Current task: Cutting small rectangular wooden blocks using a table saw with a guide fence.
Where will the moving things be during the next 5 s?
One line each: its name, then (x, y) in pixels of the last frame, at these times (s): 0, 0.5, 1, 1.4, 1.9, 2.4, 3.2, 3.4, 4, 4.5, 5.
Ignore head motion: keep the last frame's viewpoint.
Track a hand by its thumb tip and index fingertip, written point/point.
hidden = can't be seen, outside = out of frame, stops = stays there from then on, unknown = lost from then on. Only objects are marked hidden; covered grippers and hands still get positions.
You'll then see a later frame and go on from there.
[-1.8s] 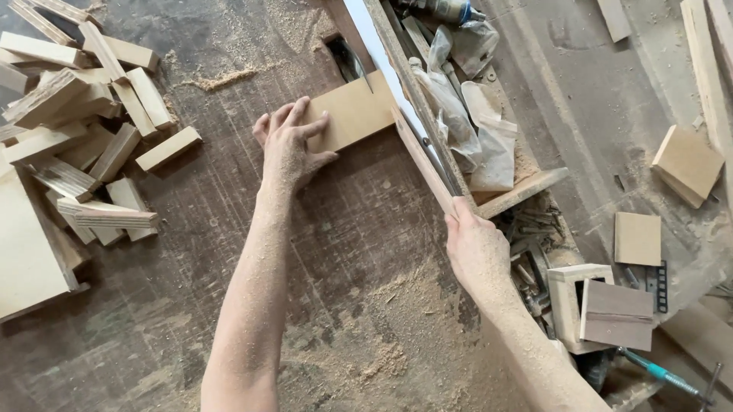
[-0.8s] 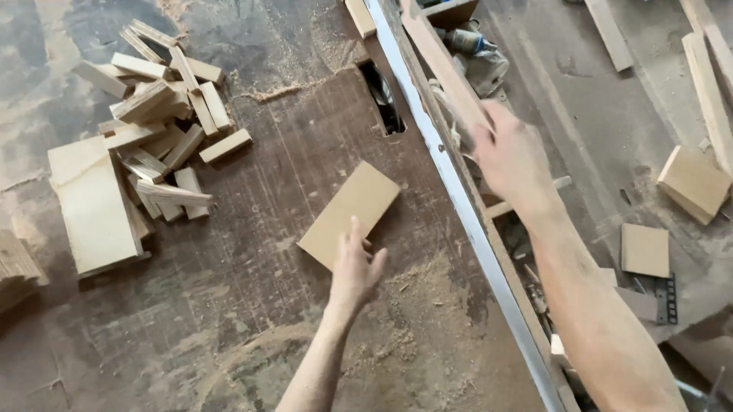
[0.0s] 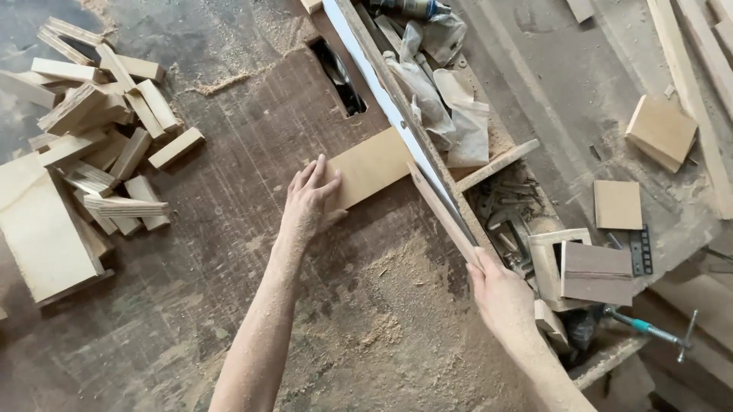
long wooden push stick: (444, 215) (414, 163) (386, 112) (350, 43) (445, 206) (417, 162) (359, 61) (363, 33) (437, 196) (402, 136) (363, 68)
tan wooden board: (364, 169) (339, 123) (314, 79) (324, 160) (370, 155) (346, 121) (324, 128) (363, 163) (365, 149) (334, 95) (316, 105)
left hand: (347, 215)/(341, 176) (318, 170)/(317, 131) (294, 129)/(293, 89) (313, 203)/(306, 163) (350, 195)/(346, 165) (333, 168)/(326, 134) (317, 171)/(312, 134) (356, 201)/(347, 172) (353, 181)/(351, 165) (329, 133)/(325, 114) (315, 142)/(311, 125)
right hand: (472, 267)/(478, 252) (434, 209)/(438, 196) (407, 160)/(412, 154) (377, 86)/(382, 82) (473, 255)/(475, 240) (442, 214)/(444, 200) (384, 100)/(388, 97) (391, 92)/(392, 85) (463, 242)/(468, 230) (427, 184)/(431, 172) (390, 109)/(395, 105)

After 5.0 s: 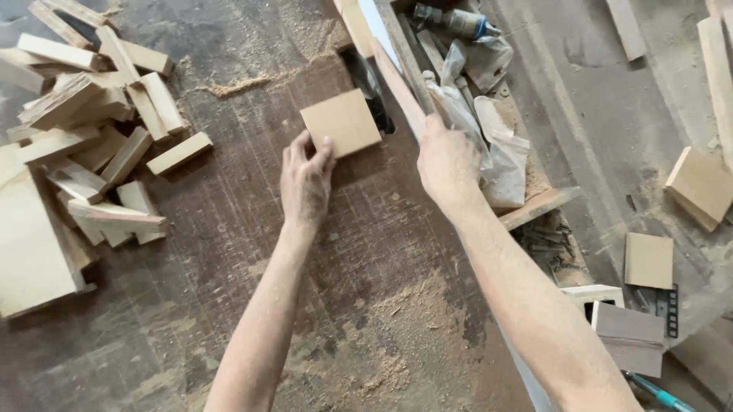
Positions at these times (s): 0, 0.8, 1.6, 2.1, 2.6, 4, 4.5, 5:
long wooden push stick: (401, 92) (465, 242) (417, 131) (418, 64) (473, 255) (414, 121) (430, 68) (473, 257)
tan wooden board: (341, 125) (398, 178) (352, 86) (395, 194) (415, 187) (347, 95) (399, 217) (425, 186)
left hand: (335, 165)/(333, 146) (388, 211)/(387, 203) (352, 121)/(350, 113) (391, 225)/(389, 218) (409, 220)/(410, 213) (346, 132)/(342, 121) (403, 250)/(403, 240) (425, 218)/(415, 215)
right hand: (426, 141)/(431, 137) (492, 301)/(499, 290) (441, 189)/(445, 182) (439, 120)/(444, 119) (503, 317)/(506, 304) (438, 169)/(446, 168) (457, 143)/(459, 130) (500, 322)/(505, 305)

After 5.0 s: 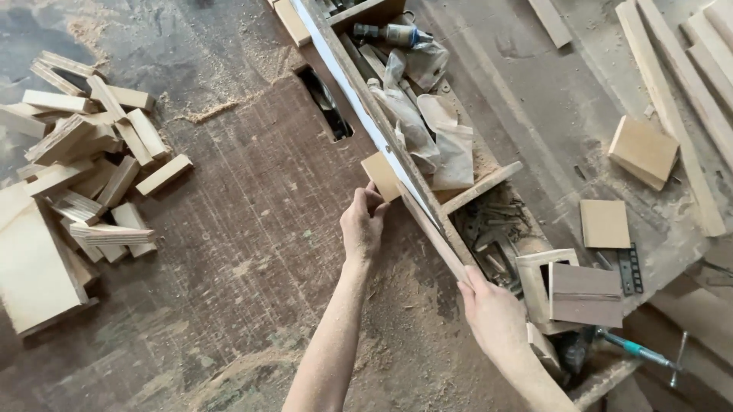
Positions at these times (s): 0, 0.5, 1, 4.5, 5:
long wooden push stick: (433, 235) (401, 190) (390, 166) hidden hidden
tan wooden board: (383, 176) (356, 136) (345, 114) (295, 28) (295, 28)
pale plywood board: (34, 257) (34, 257) (34, 257) outside outside
left hand: (387, 206)/(377, 203) (359, 162)/(346, 154) (331, 121)/(326, 125) (63, 297)/outside outside
right hand: (462, 288)/(467, 274) (427, 234)/(431, 226) (415, 207)/(420, 201) unknown

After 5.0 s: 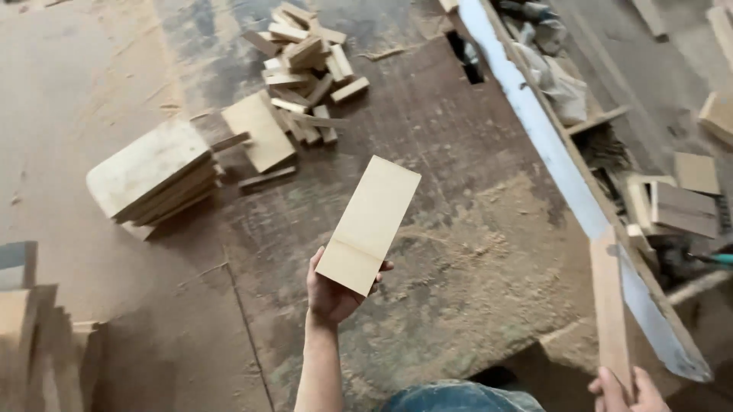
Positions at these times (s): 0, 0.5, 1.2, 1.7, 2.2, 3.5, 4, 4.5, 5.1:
long wooden push stick: hidden (634, 263) (557, 154) (546, 142) (525, 101) (567, 142) (545, 139) (525, 98) (499, 50)
pale plywood board: (369, 225) (505, 127) (493, 109) (488, 105) (467, 76) (490, 110) (484, 104) (466, 74) (445, 57)
left hand: (325, 243)/(374, 236) (463, 126)/(478, 133) (476, 140)/(473, 116) (471, 138)/(470, 116) (448, 108)/(449, 85) (471, 144)/(470, 119) (469, 137)/(466, 115) (449, 106)/(448, 82) (434, 89)/(433, 64)

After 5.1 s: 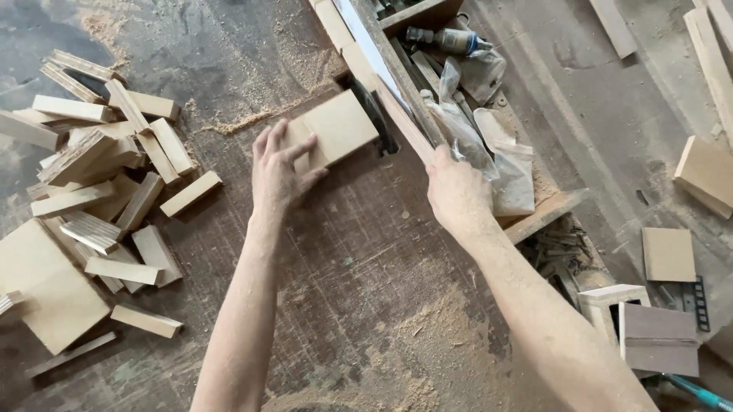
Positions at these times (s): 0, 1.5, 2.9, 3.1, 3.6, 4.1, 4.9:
long wooden push stick: (407, 124) (442, 186) (465, 229) (453, 207) (422, 152) (396, 72) (458, 218)
pale plywood board: (330, 133) (361, 140) (389, 175) (379, 157) (348, 117) (391, 206) (390, 160)
left hand: (322, 178)/(315, 142) (349, 184)/(347, 155) (381, 211)/(380, 199) (374, 193)/(373, 180) (346, 151)/(344, 138) (388, 242)/(387, 234) (386, 191)/(383, 189)
right hand: (431, 172)/(442, 170) (469, 240)/(480, 238) (495, 285)/(505, 282) (483, 264)/(494, 261) (449, 206)/(460, 202) (431, 126)/(442, 126) (488, 269)/(503, 270)

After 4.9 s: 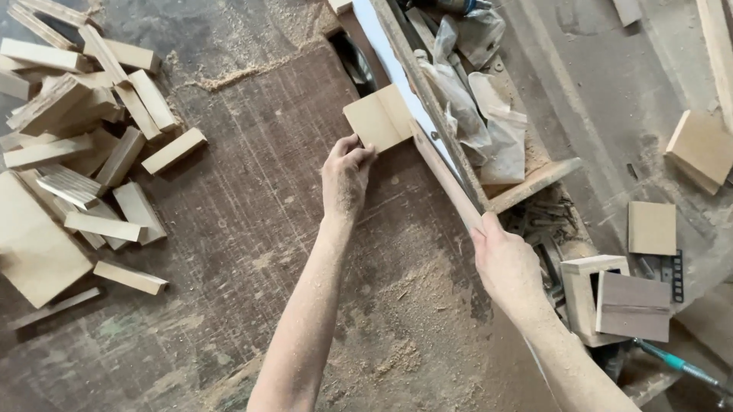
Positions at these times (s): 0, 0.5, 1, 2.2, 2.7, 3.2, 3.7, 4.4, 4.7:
long wooden push stick: (447, 181) (424, 130) (373, 29) (437, 160) (428, 145) (423, 130) (398, 78) (497, 256) (481, 240)
pale plywood board: (380, 119) (353, 77) (343, 146) (378, 101) (368, 84) (361, 71) (328, 96) (430, 172) (429, 167)
left hand: (374, 152)/(372, 150) (352, 109)/(340, 110) (345, 181)/(339, 173) (372, 132)/(359, 121) (364, 122)/(335, 68) (368, 112)/(332, 59) (345, 129)/(302, 81) (434, 207)/(415, 174) (430, 192)/(423, 176)
right hand: (474, 233)/(489, 234) (451, 182)/(466, 186) (407, 71)/(422, 74) (459, 217)/(472, 217) (453, 200)/(464, 199) (450, 183)/(466, 189) (428, 128)/(442, 130) (526, 321)/(537, 323) (506, 290)/(515, 292)

